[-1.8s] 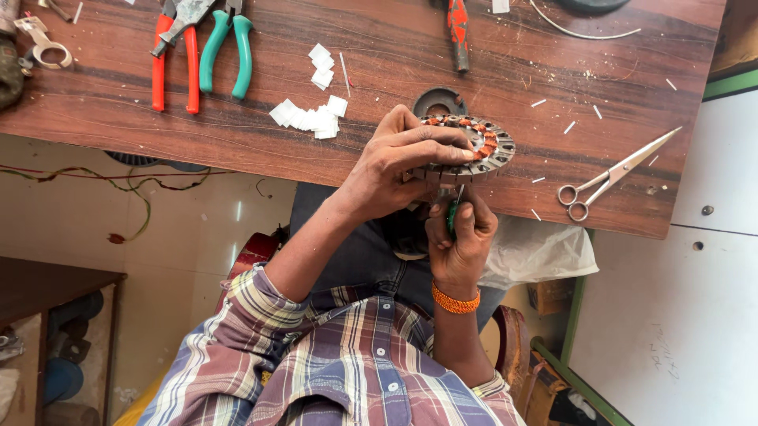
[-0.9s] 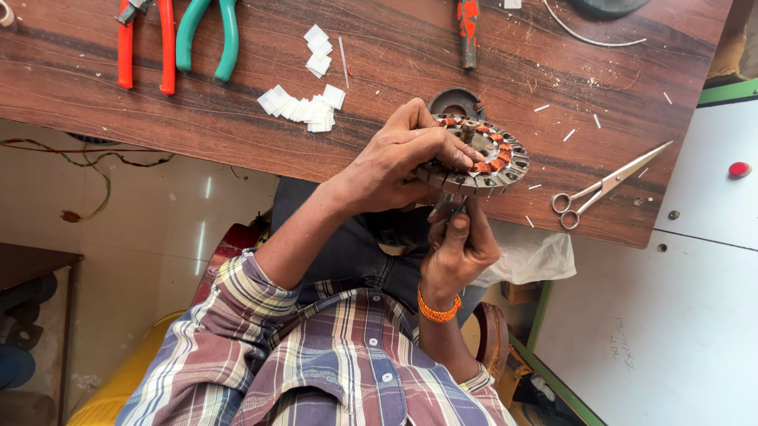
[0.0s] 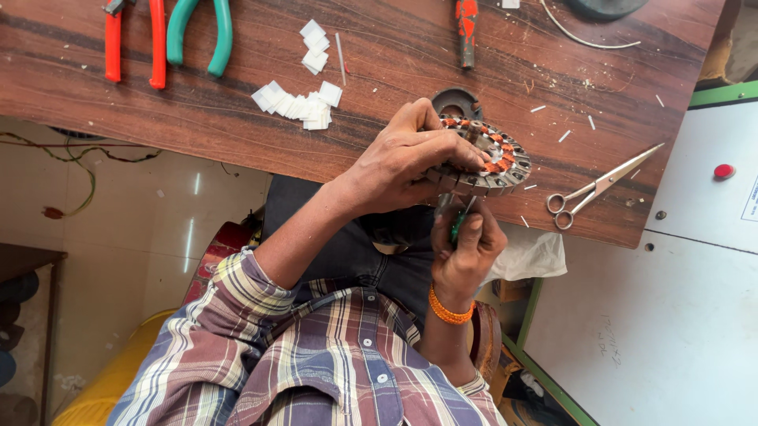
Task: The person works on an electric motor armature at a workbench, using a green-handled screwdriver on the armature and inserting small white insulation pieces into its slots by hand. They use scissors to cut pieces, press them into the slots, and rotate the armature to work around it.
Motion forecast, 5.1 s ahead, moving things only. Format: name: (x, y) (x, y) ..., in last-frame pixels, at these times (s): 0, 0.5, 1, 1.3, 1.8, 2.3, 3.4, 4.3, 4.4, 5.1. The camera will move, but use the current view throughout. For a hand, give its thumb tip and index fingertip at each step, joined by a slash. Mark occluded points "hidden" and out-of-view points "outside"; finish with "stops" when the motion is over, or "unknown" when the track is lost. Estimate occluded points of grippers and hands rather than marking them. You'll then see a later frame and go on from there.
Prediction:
motor armature with copper windings: (478, 156) (479, 158) (482, 165) (485, 165) (483, 169) (473, 172) (467, 176) (458, 173) (456, 172) (456, 125)
green-handled screwdriver: (459, 221) (474, 213) (473, 215) (486, 221) (477, 220) (451, 235) (552, 126) (518, 89) (509, 111) (468, 210)
left hand: (455, 191)/(479, 163) (458, 192)/(478, 167) (458, 201)/(480, 172) (468, 205)/(481, 173) (459, 201)/(488, 176) (448, 212)/(465, 175) (447, 204)/(465, 188) (438, 203)/(457, 191) (439, 200)/(463, 186) (436, 141)/(465, 112)
right hand: (478, 219)/(458, 195) (468, 207)/(486, 195) (473, 221)/(466, 202) (474, 216)/(492, 202) (479, 226)/(478, 199) (470, 239)/(452, 210) (589, 113)/(565, 99) (528, 94)/(504, 101) (527, 90)/(504, 94) (462, 198)/(483, 179)

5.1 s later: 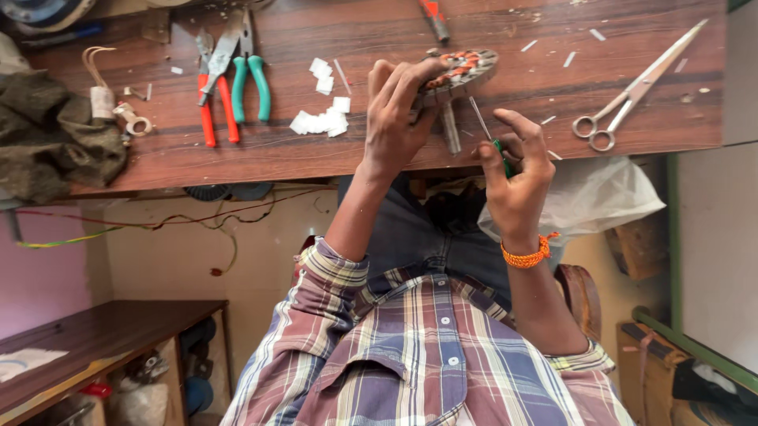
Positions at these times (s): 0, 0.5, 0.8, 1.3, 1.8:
motor armature with copper windings: (452, 75) (457, 78) (457, 77) (459, 69) (467, 67)
green-handled screwdriver: (496, 149) (487, 137) (479, 130) (465, 128) (473, 129)
left hand: (446, 98)/(449, 58) (453, 104)/(460, 65) (453, 102)/(459, 69) (449, 102)/(458, 66) (459, 100)/(465, 64)
right hand: (485, 140)/(502, 116) (482, 138)/(487, 118) (473, 130)/(479, 106) (474, 126)/(463, 121) (488, 122)/(470, 131)

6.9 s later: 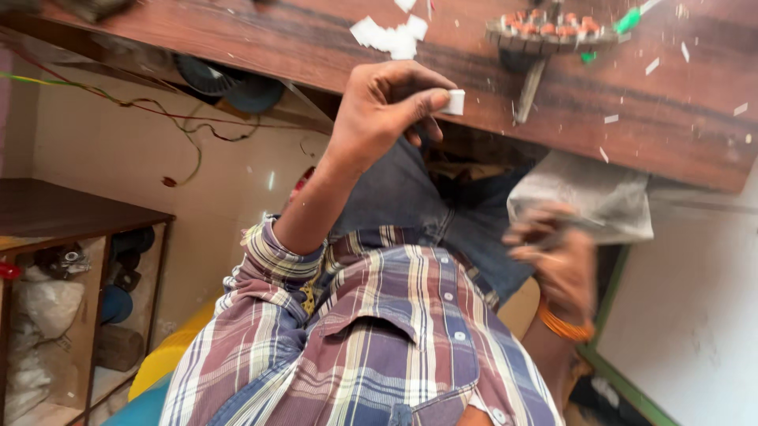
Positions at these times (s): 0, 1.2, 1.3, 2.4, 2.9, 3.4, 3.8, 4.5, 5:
steel scissors: (551, 234) (462, 189) (452, 191) (506, 187) (442, 203) (441, 199) (445, 202) (691, 122) (673, 124)
small white insulation piece: (454, 102) (449, 149) (451, 154) (454, 151) (443, 148) (442, 171) (445, 173) (445, 182) (462, 191)
left hand: (438, 94)/(445, 90) (440, 148)/(446, 137) (442, 152)/(448, 144) (446, 152)/(443, 150) (432, 144)/(440, 128) (436, 163)/(440, 162) (438, 164)/(439, 165) (439, 180)/(441, 177) (452, 192)/(456, 190)
right hand: (532, 250)/(541, 222) (429, 250)/(432, 200) (428, 257)/(426, 207) (461, 251)/(454, 200) (428, 270)/(413, 223) (421, 266)/(410, 224) (424, 270)/(416, 233) (671, 167)/(692, 146) (467, 199)/(471, 187)

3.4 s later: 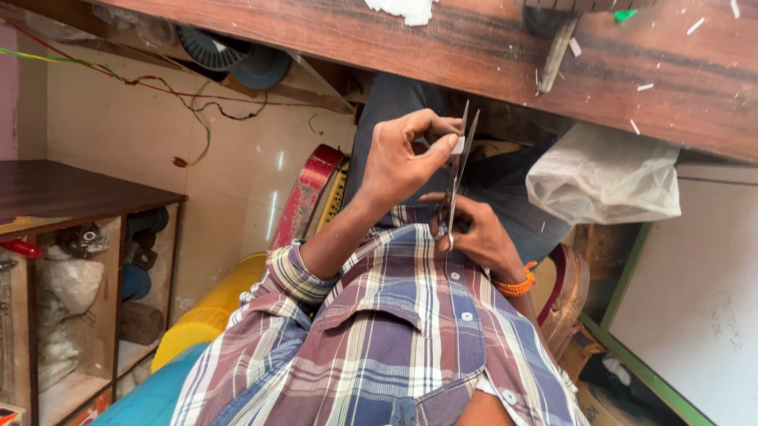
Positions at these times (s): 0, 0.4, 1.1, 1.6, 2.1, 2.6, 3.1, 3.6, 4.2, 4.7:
motor armature with copper windings: (573, 9) (573, 9) (573, 9) (573, 9) (573, 9) (573, 9) (573, 9) (573, 9) (573, 9) outside
steel scissors: (456, 175) (460, 176) (740, 81) (748, 72) stops
small white insulation piece: (457, 144) (460, 147) (460, 157) (478, 166) (483, 183) (480, 180) (495, 173) (484, 170) (514, 166) (627, 107)
left hand: (451, 136)/(455, 135) (453, 138)/(454, 139) (453, 155)/(455, 152) (468, 168)/(471, 165) (474, 184)/(474, 180) (473, 190)/(477, 171) (490, 177)/(489, 160) (486, 173)/(478, 168) (506, 170)/(504, 157) (588, 1)/outside
right hand: (434, 246)/(422, 202) (437, 250)/(429, 211) (709, 136)/(735, 112) (484, 174)/(489, 161) (487, 190)/(498, 178) (488, 176)/(486, 173) (501, 173)/(502, 171) (488, 171)/(503, 167) (514, 165)/(524, 167) (636, 104)/(648, 104)

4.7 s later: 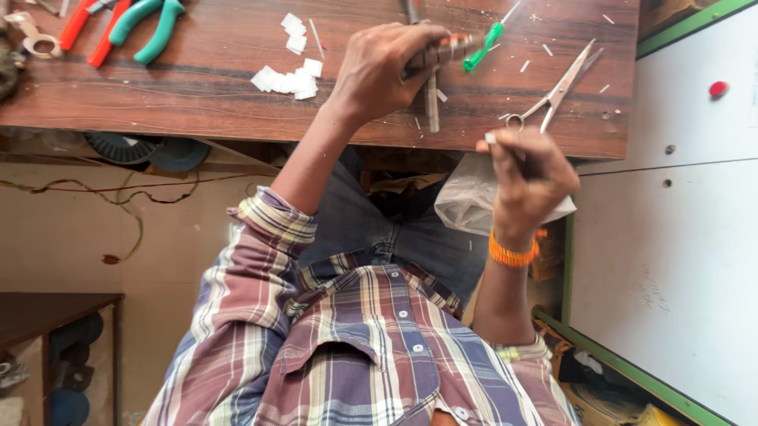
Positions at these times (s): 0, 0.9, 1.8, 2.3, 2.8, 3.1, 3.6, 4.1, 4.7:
motor armature with copper windings: (438, 53) (451, 20) (453, 35) (447, 68) (437, 72) (444, 65) (452, 72) (440, 40) (443, 43)
green-handled screwdriver: (488, 41) (488, 41) (488, 41) (488, 41) (488, 41) (488, 41) (489, 31) (511, 78) (506, 81)
small white insulation piece: (490, 138) (461, 13) hidden hidden hidden hidden hidden hidden hidden
left hand: (441, 65)/(448, 22) (448, 35)/(436, 9) (458, 51)/(458, 11) (446, 97)/(458, 38) (436, 88)/(437, 60) (444, 91)/(458, 49) (447, 89)/(447, 60) (440, 45)/(436, 10) (438, 51)/(435, 13)
right hand: (496, 135)/(504, 134) (470, 29)/(469, 14) (476, 38)/(511, 25) (472, 73)/(483, 49) (465, 80)/(475, 63) (508, 21)/(505, 18) (459, 21)/(494, 6) (501, 74)/(508, 42) (474, 77)/(472, 38)

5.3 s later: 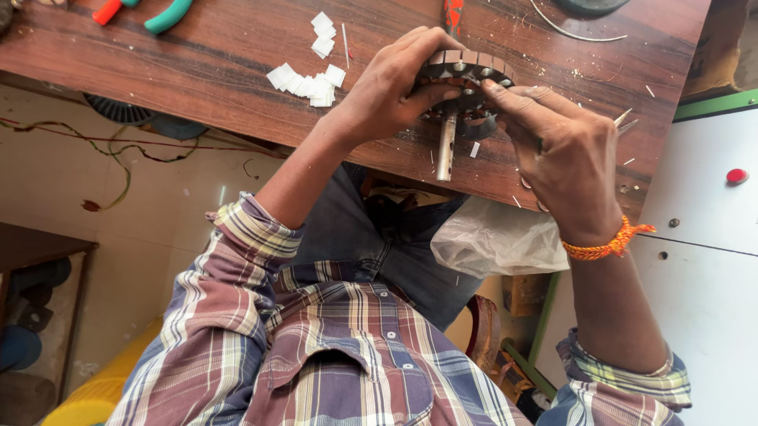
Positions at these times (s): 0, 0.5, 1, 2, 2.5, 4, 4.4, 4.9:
motor armature with copper windings: (462, 76) (488, 91) (497, 128) (500, 117) (496, 129) (480, 112) stops
green-handled screwdriver: (531, 135) (575, 167) (609, 191) (581, 95) (536, 95) (469, 182) (462, 154) (464, 154)
left hand: (457, 92)/(457, 52) (485, 100)/(485, 65) (482, 140)/(505, 106) (493, 143)/(520, 67) (482, 150)/(524, 75) (469, 128)/(487, 96) stops
right hand: (501, 119)/(488, 85) (524, 139)/(515, 104) (594, 179)/(605, 163) (547, 118)/(552, 101) (515, 125)/(520, 114) (457, 163)/(479, 139) (449, 158)/(475, 135) (453, 157)/(477, 135)

